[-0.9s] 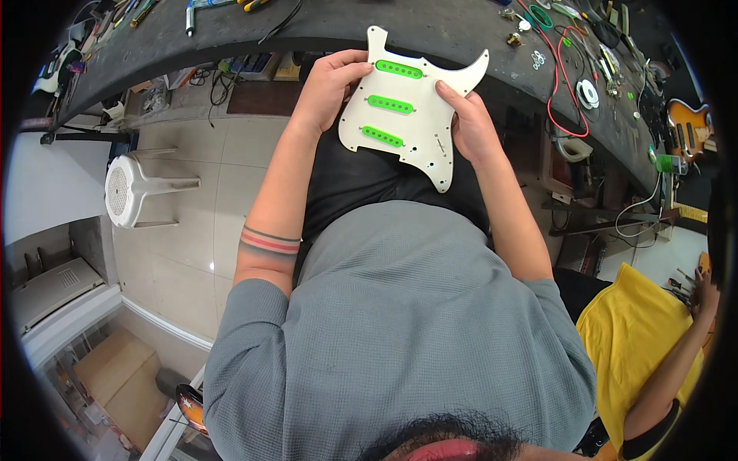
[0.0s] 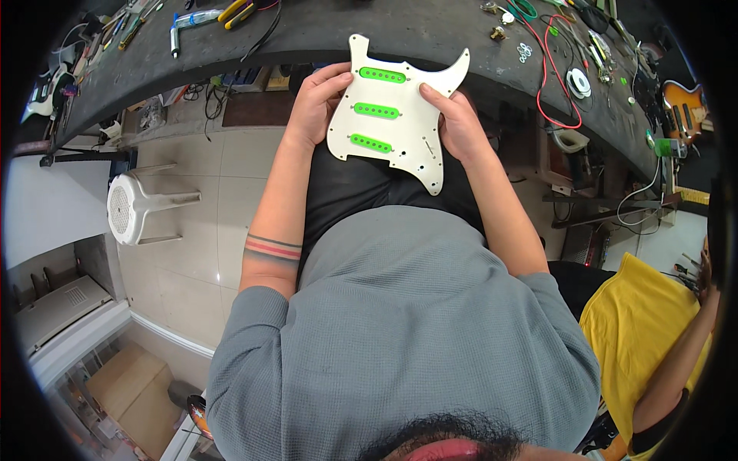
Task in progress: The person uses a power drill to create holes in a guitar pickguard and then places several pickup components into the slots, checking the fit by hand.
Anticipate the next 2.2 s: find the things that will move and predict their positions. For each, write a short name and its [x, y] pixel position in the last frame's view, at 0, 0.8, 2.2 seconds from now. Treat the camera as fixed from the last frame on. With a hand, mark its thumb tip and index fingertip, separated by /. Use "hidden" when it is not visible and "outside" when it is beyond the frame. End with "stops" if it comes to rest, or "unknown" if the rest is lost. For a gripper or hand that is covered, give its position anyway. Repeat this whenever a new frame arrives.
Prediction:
white guitar pickguard with three green pickups: [392, 115] [387, 144] [374, 160]
left hand: [349, 74]/[360, 66] [347, 137]/[349, 111] [336, 164]/[341, 141]
right hand: [424, 86]/[410, 82] [413, 164]/[402, 129] [410, 188]/[394, 154]

